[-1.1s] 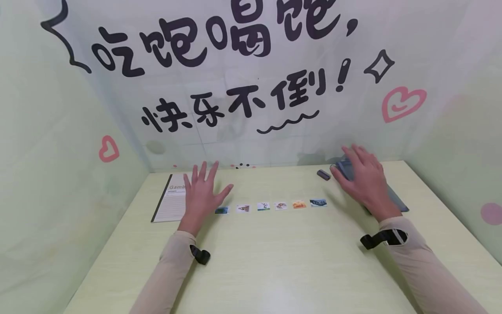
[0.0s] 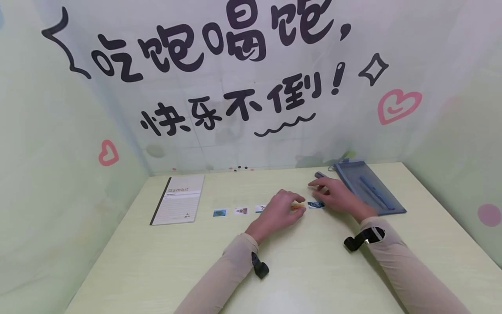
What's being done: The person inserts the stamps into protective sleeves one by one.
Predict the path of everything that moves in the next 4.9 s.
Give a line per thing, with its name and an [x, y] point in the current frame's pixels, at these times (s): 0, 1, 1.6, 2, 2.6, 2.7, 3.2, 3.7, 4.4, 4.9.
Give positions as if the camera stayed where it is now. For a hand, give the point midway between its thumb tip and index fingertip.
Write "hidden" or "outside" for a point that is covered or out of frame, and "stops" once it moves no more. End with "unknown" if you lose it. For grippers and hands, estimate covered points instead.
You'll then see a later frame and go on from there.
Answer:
dark blue picture stamp: [315, 205] [317, 204] [318, 204] [316, 200] [313, 199] [311, 198] [293, 198] [274, 210] [274, 217] [273, 217]
clear plastic stamp sleeve: [313, 193] [313, 192] [313, 192] [313, 192] [315, 190] [313, 188] [305, 194] [288, 210] [284, 225] [284, 224]
left hand: [307, 206] [315, 205] [316, 205] [315, 199] [312, 198] [310, 198] [291, 199] [273, 213] [270, 223] [269, 222]
right hand: [314, 191] [315, 191] [314, 191] [314, 192] [316, 188] [315, 186] [309, 193] [296, 213] [293, 230] [293, 229]

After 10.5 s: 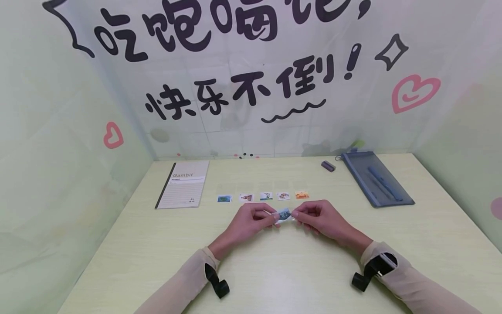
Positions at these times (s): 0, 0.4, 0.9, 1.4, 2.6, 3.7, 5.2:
dark blue picture stamp: [284, 214] [285, 218] [286, 215] [287, 215] [289, 215] [290, 214] [321, 188]
clear plastic stamp sleeve: [286, 216] [287, 219] [288, 216] [288, 216] [290, 215] [291, 214] [321, 188]
left hand: [280, 219] [282, 222] [280, 219] [281, 220] [281, 220] [282, 220] [301, 195]
right hand: [295, 217] [294, 220] [294, 217] [294, 217] [289, 215] [290, 216] [323, 188]

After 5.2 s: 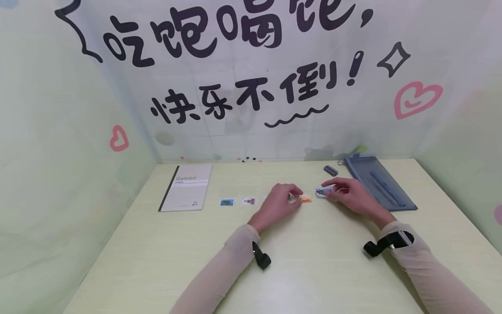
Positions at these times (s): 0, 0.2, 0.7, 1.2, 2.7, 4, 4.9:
right hand: [325, 192] [326, 195] [326, 196] [327, 197] [328, 198] [309, 187] [309, 181]

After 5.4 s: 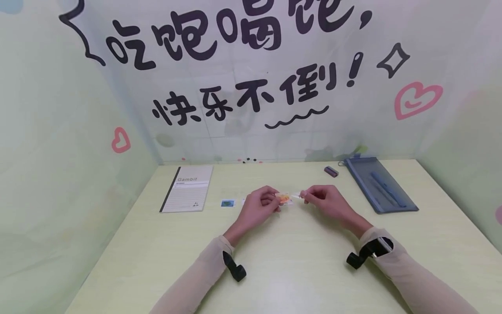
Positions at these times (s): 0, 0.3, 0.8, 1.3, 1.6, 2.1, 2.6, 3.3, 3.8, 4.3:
orange stamp: [283, 199] [278, 209] [277, 215] [277, 215] [278, 216] [277, 214] [279, 215] [279, 216] stops
clear plastic stamp sleeve: [296, 197] [294, 210] [290, 217] [290, 216] [289, 218] [287, 218] [286, 221] stops
left hand: [282, 199] [275, 212] [274, 220] [273, 220] [274, 220] [274, 220] [275, 221] stops
right hand: [304, 198] [302, 214] [297, 219] [297, 219] [296, 219] [292, 221] [292, 223] stops

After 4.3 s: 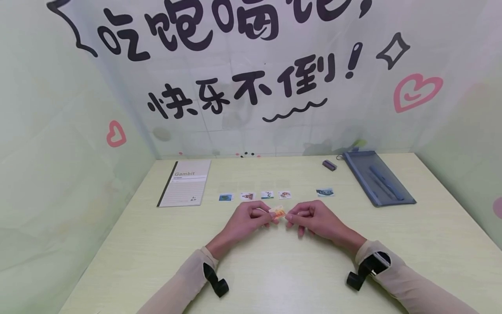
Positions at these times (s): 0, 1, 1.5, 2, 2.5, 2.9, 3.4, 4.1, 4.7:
orange stamp: [279, 213] [281, 216] [282, 217] [283, 218] [284, 217] [284, 217] [285, 216] [284, 220] [289, 207]
clear plastic stamp sleeve: [282, 216] [283, 217] [283, 217] [285, 216] [286, 216] [286, 216] [286, 216] [286, 218] [289, 207]
left hand: [275, 218] [278, 221] [277, 219] [280, 221] [281, 220] [282, 221] [282, 223] [282, 225] [285, 211]
right hand: [289, 220] [288, 218] [288, 220] [287, 221] [288, 218] [288, 218] [288, 217] [286, 220] [293, 204]

